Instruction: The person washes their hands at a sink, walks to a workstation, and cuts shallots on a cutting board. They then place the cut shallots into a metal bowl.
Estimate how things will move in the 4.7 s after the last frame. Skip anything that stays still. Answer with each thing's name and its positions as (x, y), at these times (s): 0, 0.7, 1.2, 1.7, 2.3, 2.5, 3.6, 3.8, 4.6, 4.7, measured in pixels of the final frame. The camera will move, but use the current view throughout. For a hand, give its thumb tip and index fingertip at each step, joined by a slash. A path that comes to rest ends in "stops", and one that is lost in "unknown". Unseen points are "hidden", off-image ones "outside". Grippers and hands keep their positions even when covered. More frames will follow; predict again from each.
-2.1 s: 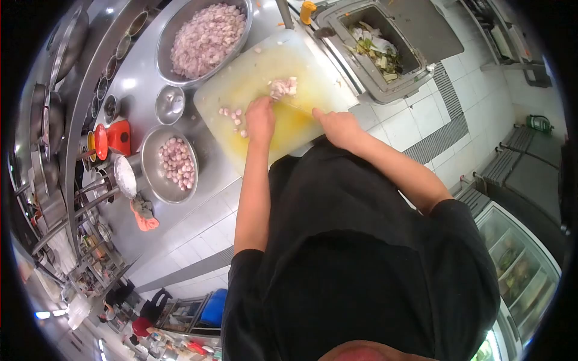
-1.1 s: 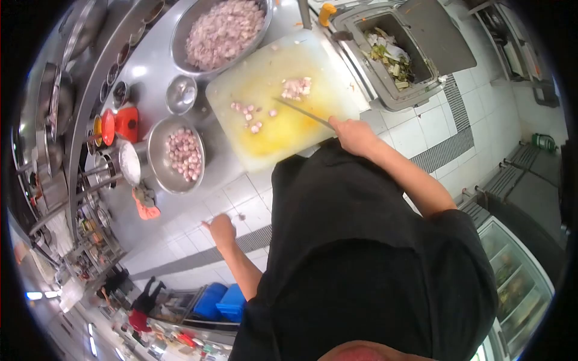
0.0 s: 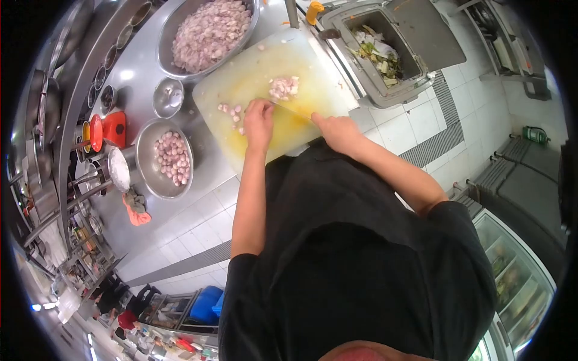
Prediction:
left hand: (271, 109)/(270, 105) (273, 102)/(273, 101) (276, 104)/(279, 100) (274, 106)/(278, 101) (274, 106)/(278, 100) (273, 108)/(278, 101) (269, 109)/(271, 107) (248, 113)/(248, 110) (270, 110)/(271, 110) (272, 109)/(272, 108)

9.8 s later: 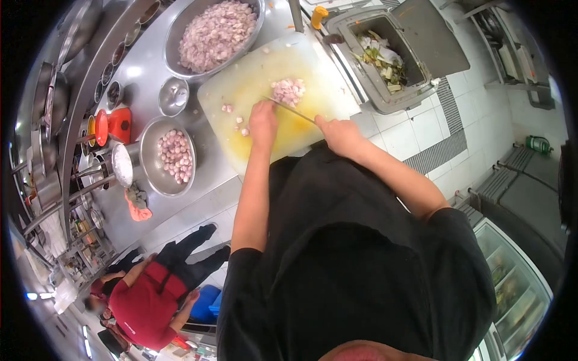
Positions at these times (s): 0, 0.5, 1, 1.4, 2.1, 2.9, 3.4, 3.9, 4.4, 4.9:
peeled shallot: (228, 108) (228, 107) (272, 107) (272, 109) (274, 104) (274, 101) hidden hidden hidden hidden
peeled shallot: (239, 120) (239, 120) (239, 120) (239, 120) (239, 120) (239, 120) (239, 120) (256, 113) (274, 106) (276, 105)
left hand: (271, 109)/(274, 106) (240, 108)/(241, 104) (272, 107)/(273, 105) (274, 110)/(274, 108) (273, 107)/(275, 104) (273, 105)/(275, 102) (272, 103)/(274, 101) (265, 112)/(269, 104) (275, 107)/(276, 106) (273, 109)/(274, 107)

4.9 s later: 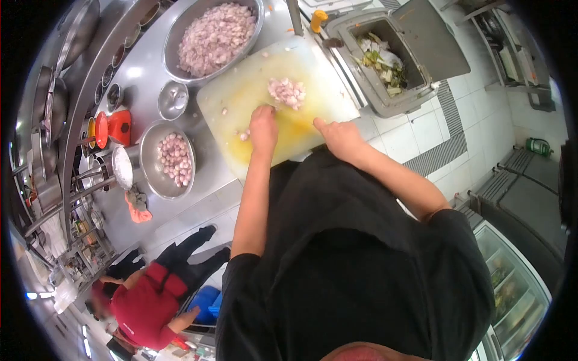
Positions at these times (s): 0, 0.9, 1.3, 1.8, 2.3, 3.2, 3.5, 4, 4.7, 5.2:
left hand: (271, 113)/(273, 112) (272, 117)/(273, 116) (226, 112)/(228, 109) (273, 114)/(274, 112) (274, 116)/(275, 114) (277, 117)/(279, 115) (248, 132)/(248, 129) (257, 119)/(257, 119) (272, 117)/(273, 116) (271, 120)/(272, 119)
right hand: (330, 134)/(324, 126) (329, 138)/(323, 129) (333, 141)/(326, 132) (332, 140)/(326, 131) (337, 140)/(329, 129) (333, 142)/(326, 131) (332, 147)/(323, 137) (331, 140)/(325, 131) (329, 140)/(322, 133) (326, 142)/(320, 135)

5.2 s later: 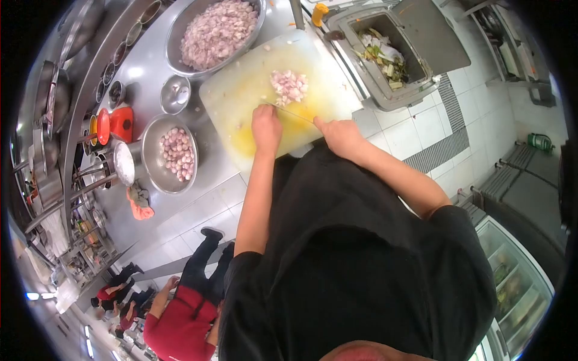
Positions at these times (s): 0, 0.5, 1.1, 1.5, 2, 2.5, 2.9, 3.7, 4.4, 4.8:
peeled shallot: hidden (274, 122) (274, 120) (277, 114) (279, 113) (282, 106) (280, 107) (279, 108) hidden hidden
left hand: (274, 111)/(275, 111) (271, 125)/(272, 121) (276, 119)/(274, 117) (278, 115)/(277, 114) (278, 117)/(279, 115) (280, 110)/(281, 107) (278, 112)/(282, 108) (277, 111)/(278, 108) (257, 121)/(257, 119) (247, 118)/(246, 117)

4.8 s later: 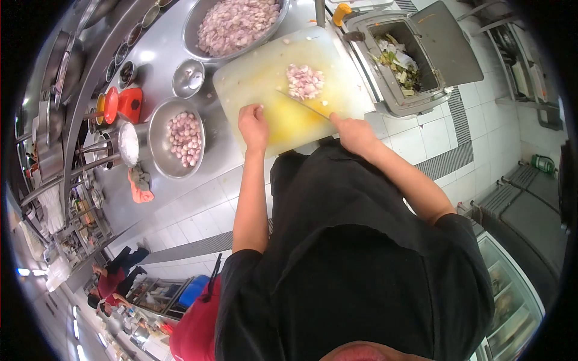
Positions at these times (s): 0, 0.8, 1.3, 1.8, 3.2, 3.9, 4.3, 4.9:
kitchen knife: (312, 108) (309, 111) (307, 111) (360, 97) (326, 53) (293, 67) (353, 99) (336, 110)
peeled shallot piece: (261, 107) (284, 103) hidden hidden hidden hidden hidden hidden
left hand: (260, 109)/(259, 107) (283, 105)/(284, 103) (281, 105)/(285, 104) (310, 93)/(289, 70) (246, 43)/(245, 38) (234, 78)/(236, 71) (303, 90)/(297, 76) (300, 98)/(291, 83)
right hand: (344, 130)/(339, 122) (338, 130)/(333, 122) (337, 130)/(330, 119) (387, 126)/(387, 122) (358, 83)/(351, 68) (331, 80)/(319, 69) (371, 122)/(369, 121) (349, 135)/(347, 134)

